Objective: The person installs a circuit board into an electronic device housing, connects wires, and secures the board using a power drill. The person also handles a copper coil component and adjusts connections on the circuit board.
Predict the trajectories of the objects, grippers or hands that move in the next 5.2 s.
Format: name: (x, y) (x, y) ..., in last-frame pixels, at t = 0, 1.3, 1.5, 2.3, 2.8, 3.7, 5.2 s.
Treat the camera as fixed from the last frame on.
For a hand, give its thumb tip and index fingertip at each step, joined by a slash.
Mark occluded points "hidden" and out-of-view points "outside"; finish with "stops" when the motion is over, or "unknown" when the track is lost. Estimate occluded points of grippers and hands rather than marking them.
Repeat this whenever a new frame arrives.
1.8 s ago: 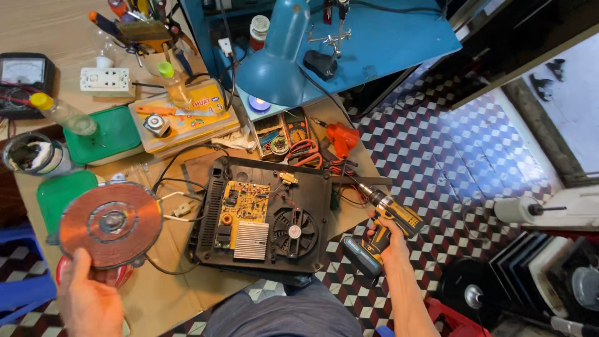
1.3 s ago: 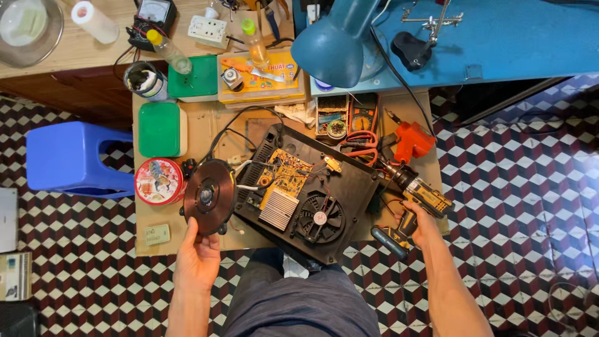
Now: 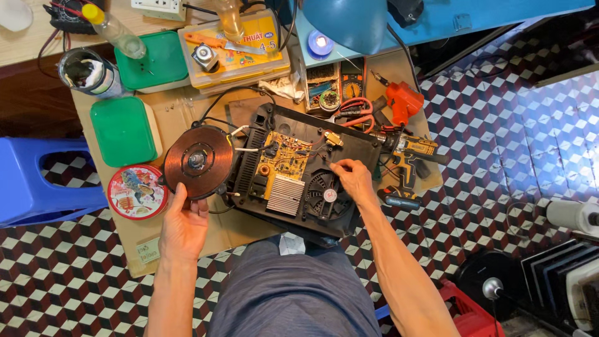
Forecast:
round copper induction coil: (197, 161) (183, 161) (191, 164) (179, 143) (180, 141) (175, 134) (175, 134)
thin red and black wire: (328, 161) (328, 156) (329, 157) (288, 154) (285, 152) (271, 164) (295, 166)
left hand: (180, 188)/(177, 180) (162, 187)/(160, 181) (170, 186)/(167, 179) (169, 162)/(166, 159) (174, 168)/(183, 167) (266, 171)/(265, 164) (265, 174)/(265, 172)
right hand: (334, 166)/(339, 166) (333, 160)/(336, 160) (336, 159)/(338, 159) (283, 162)/(281, 151) (281, 156)/(281, 150) (274, 166)/(272, 158) (317, 168)/(317, 161)

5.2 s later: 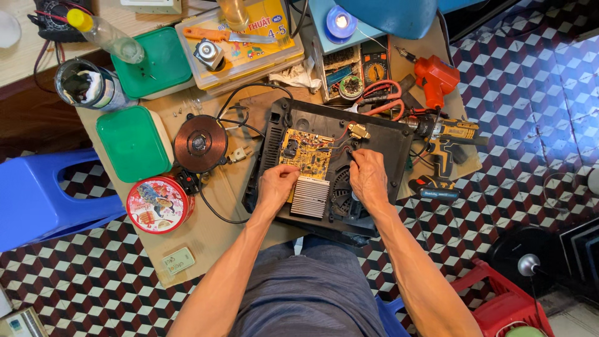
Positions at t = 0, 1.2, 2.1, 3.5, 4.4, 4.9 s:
thin red and black wire: (328, 161) (330, 164) (317, 164) (314, 128) (316, 131) (316, 132)
left hand: (297, 173)/(296, 170) (310, 193)/(309, 187) (304, 189)/(303, 184) (313, 145)/(312, 140) (313, 146)/(310, 143) (311, 148)/(309, 146)
right hand: (353, 163)/(352, 154) (351, 164)/(352, 153) (327, 155)/(325, 143) (319, 126)/(319, 122) stops

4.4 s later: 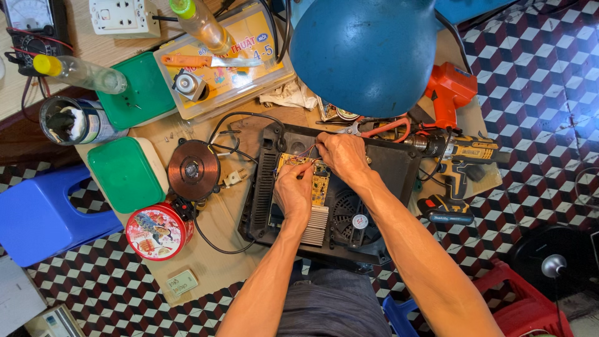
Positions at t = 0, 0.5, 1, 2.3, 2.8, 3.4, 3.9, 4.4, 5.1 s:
round copper induction coil: (194, 170) (194, 170) (194, 170) (194, 170) (194, 170) (194, 170) (194, 170) (194, 170) (207, 151)
thin red and black wire: (314, 153) (314, 154) (312, 153) (318, 159) (317, 158) (319, 159) (322, 157) (354, 149) (354, 149)
left hand: (313, 167)/(309, 163) (310, 168)/(308, 164) (312, 166)/(307, 164) (308, 163)/(309, 165) (307, 162)/(308, 166) (308, 164)/(307, 165) (313, 167)/(312, 162) (144, 196)/(154, 199) (214, 166)/(233, 164)
right hand: (319, 145)/(320, 142) (319, 147)/(321, 143) (319, 148)/(322, 144) (317, 168)/(320, 176) (315, 165)/(321, 175) (317, 165)/(321, 176) (319, 160)/(323, 171) (352, 206)/(353, 213) (364, 256)/(363, 261)

